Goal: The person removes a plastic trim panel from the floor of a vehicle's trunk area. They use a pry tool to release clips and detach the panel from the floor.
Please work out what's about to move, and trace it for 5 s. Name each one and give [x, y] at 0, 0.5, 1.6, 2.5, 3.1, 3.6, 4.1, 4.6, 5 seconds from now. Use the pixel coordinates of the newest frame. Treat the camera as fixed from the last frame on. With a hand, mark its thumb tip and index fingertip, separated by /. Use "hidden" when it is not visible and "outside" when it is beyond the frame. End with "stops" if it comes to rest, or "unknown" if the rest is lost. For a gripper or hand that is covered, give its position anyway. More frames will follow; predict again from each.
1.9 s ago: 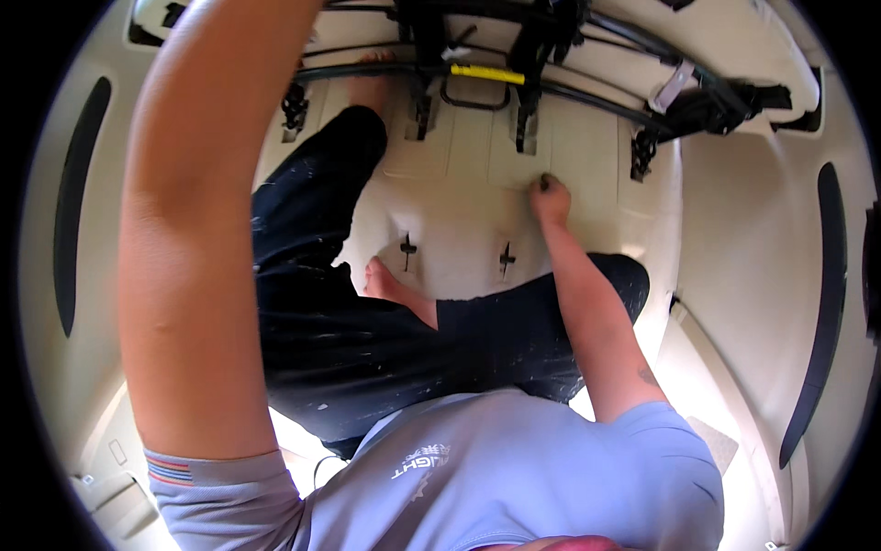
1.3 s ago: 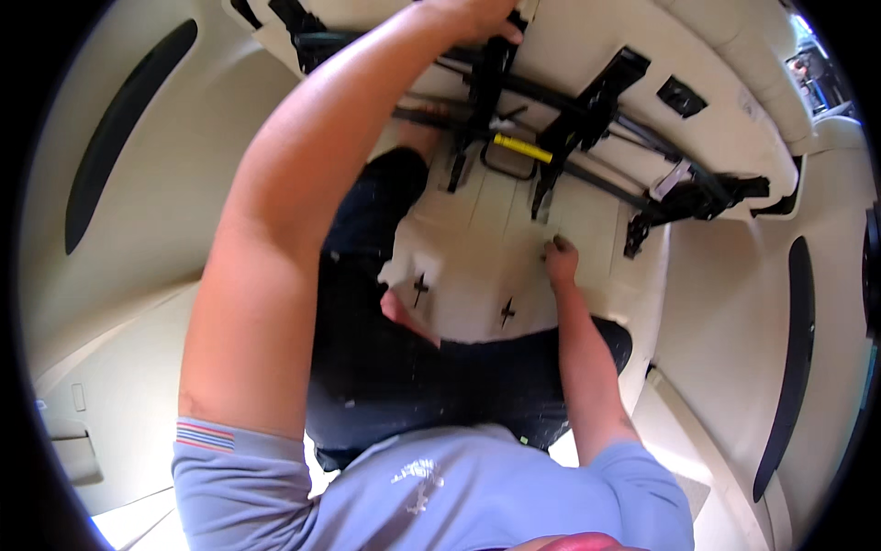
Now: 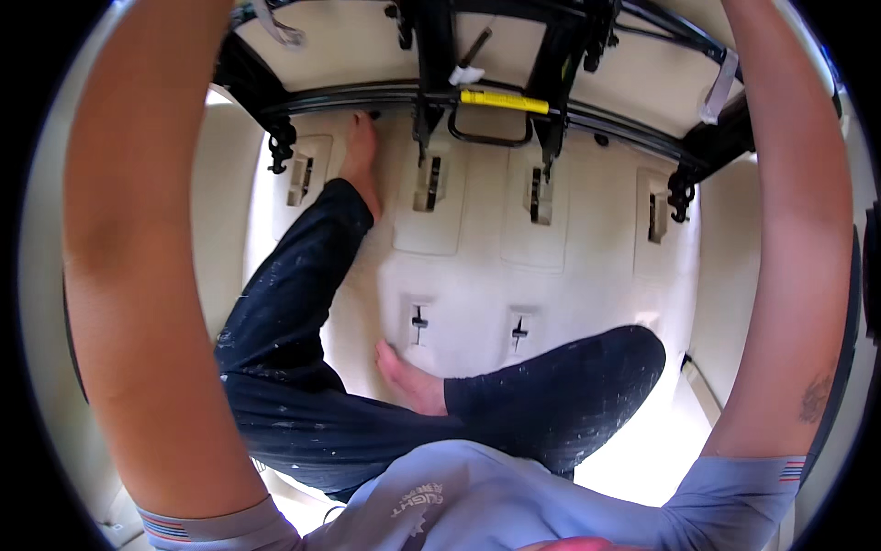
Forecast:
folded beige seat with black metal frame: [502, 41] [512, 48] [583, 77] [591, 140] stops
right hand: [457, 294]/[450, 275] [402, 355]/[378, 346] outside [535, 272]/[540, 270] [532, 272]/[535, 269] [532, 271]/[535, 267] [533, 269]/[537, 265] stops

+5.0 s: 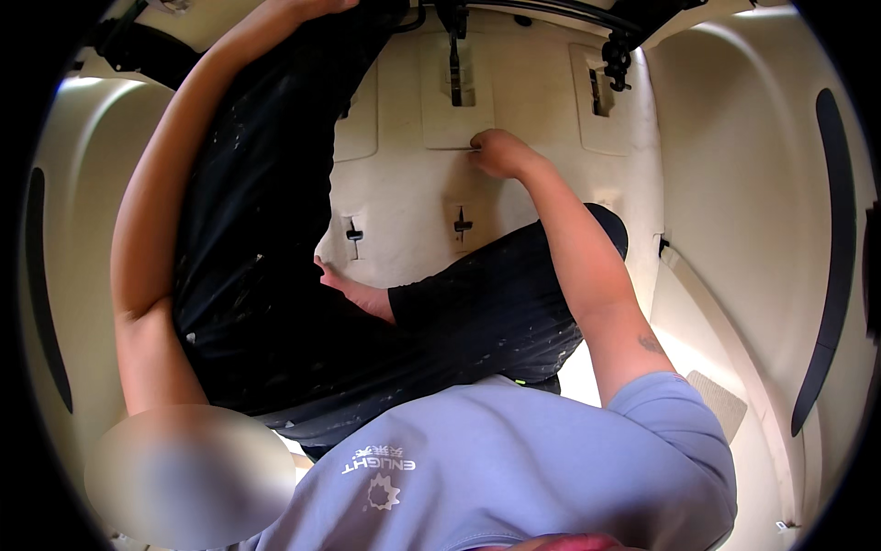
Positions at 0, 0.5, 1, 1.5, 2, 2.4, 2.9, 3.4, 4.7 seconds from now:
left hand: [321, 5]/[307, 18] [317, 2]/[309, 18] [322, 1]/[311, 14] [316, 2]/[311, 17] outside/[316, 20] outside/[317, 19] outside/[312, 17] [314, 2]/[302, 18] [302, 21]/[290, 35]

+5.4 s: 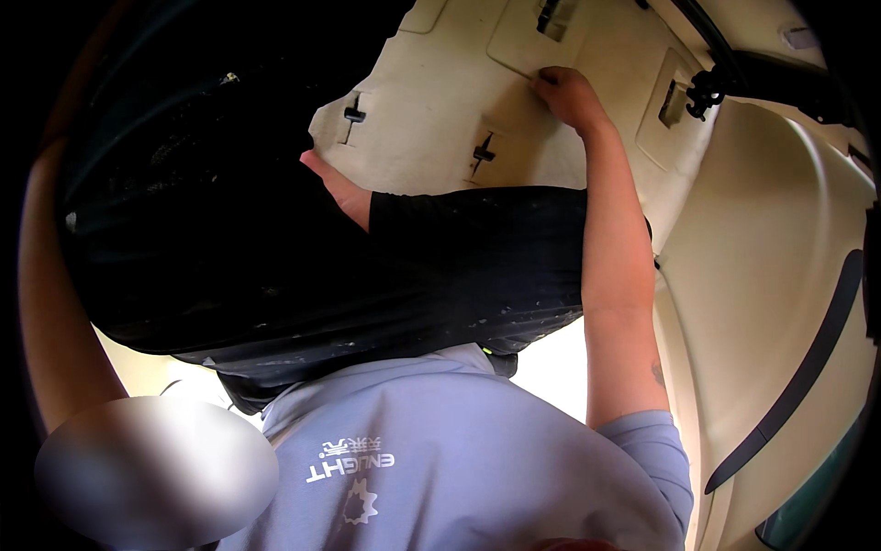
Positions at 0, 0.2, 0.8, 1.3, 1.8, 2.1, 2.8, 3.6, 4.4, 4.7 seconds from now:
thin dark-handled screwdriver: [537, 79] [536, 79] [534, 77] [528, 76] [528, 74] [530, 73] [491, 23] hidden [523, 36] [515, 77]
right hand: [536, 83]/[538, 78] [535, 83]/[538, 79] [533, 82]/[539, 76] [529, 79]/[532, 78] [527, 76]/[532, 77] [527, 76]/[532, 77] [507, 3]/[505, 1] outside [533, 22]/[529, 29] [515, 69]/[516, 70]

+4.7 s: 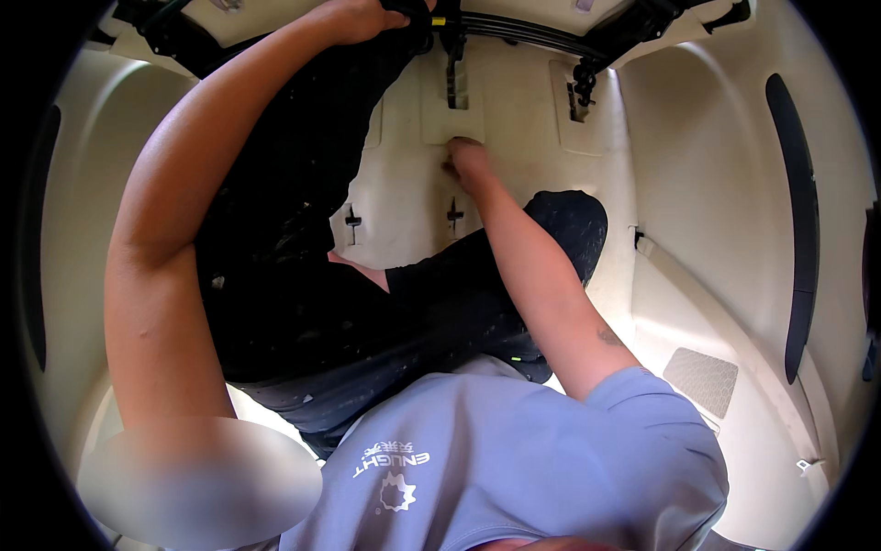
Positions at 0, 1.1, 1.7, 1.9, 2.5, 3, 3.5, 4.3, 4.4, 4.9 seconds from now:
thin dark-handled screwdriver: [450, 152] [437, 148] [439, 147] [444, 143] [476, 152] [646, 351] [643, 425] hidden hidden hidden
left hand: [395, 23]/[382, 24] [393, 27]/[378, 29] [395, 29]/[374, 26] [403, 13]/outside [391, 26]/outside [380, 65]/[369, 7] [387, 41]/[396, 26] [395, 28]/[407, 10] [400, 29]/[413, 11] [404, 40]/[424, 17]
right hand: [447, 145]/[449, 146] [433, 152]/[435, 146] [433, 152]/[434, 145] [439, 147]/[440, 141] [474, 158]/[475, 150] [644, 350]/[653, 343] [643, 425]/[654, 425] [649, 501]/[639, 505] [647, 506]/[635, 512] outside

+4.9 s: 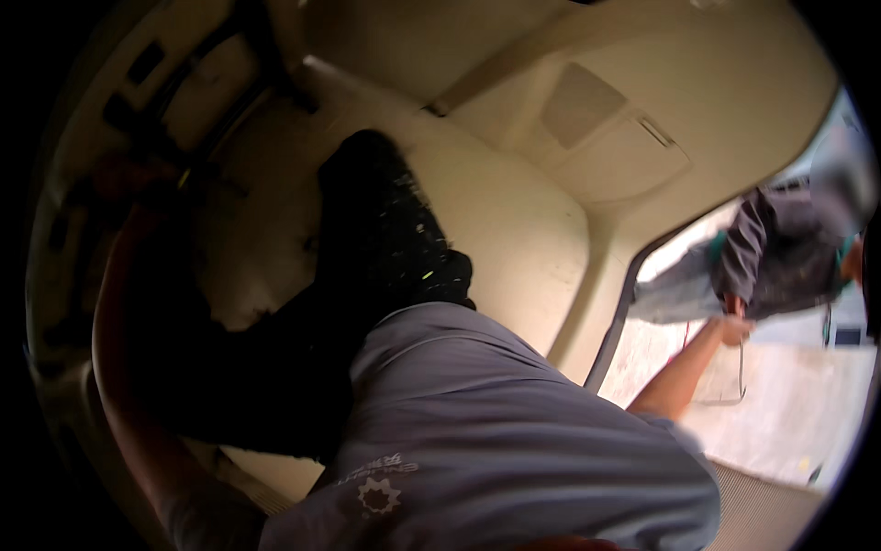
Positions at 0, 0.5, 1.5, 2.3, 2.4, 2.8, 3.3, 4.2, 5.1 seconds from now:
flat metal pry tool: hidden [489, 110] [259, 216] [248, 198] [244, 205] [241, 209] [252, 213] stops
left hand: [165, 207]/[165, 184] [162, 222]/[155, 209] [246, 203]/[252, 209] [235, 198]/[241, 188] [235, 208]/[242, 203] [228, 206]/[235, 212] [240, 203]/[244, 209] stops
right hand: [754, 321]/[741, 330] [472, 154]/[477, 137] [247, 206]/[248, 213] [225, 179]/[228, 175] [231, 193]/[232, 192] [230, 207]/[231, 211] [241, 209]/[243, 212] [246, 210]/[251, 216] [248, 215]/[257, 221]

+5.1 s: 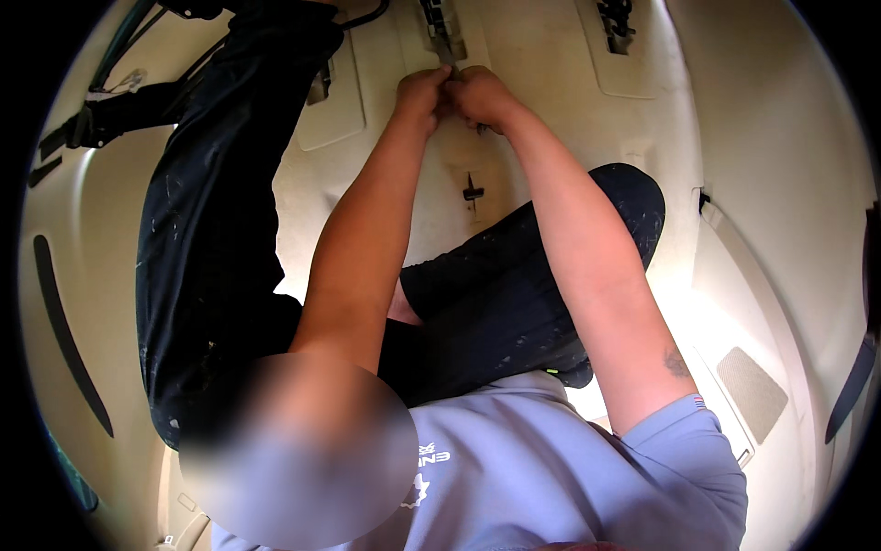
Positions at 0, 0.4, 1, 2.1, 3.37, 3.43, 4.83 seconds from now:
flat metal pry tool: [453, 77] [449, 78] [438, 72] [333, 40] [446, 80] [441, 79] [474, 141]
left hand: [446, 65]/[452, 72] [442, 68]/[448, 74] [437, 69]/[441, 63] [408, 39]/[413, 26] [440, 68]/[444, 75] [439, 67]/[442, 74] [411, 84]/[417, 88]
right hand: [446, 87]/[452, 100] [440, 86]/[447, 102] [427, 60]/[428, 63] [349, 45]/[362, 37] [438, 84]/[434, 101] [437, 84]/[431, 98] [473, 150]/[464, 182]

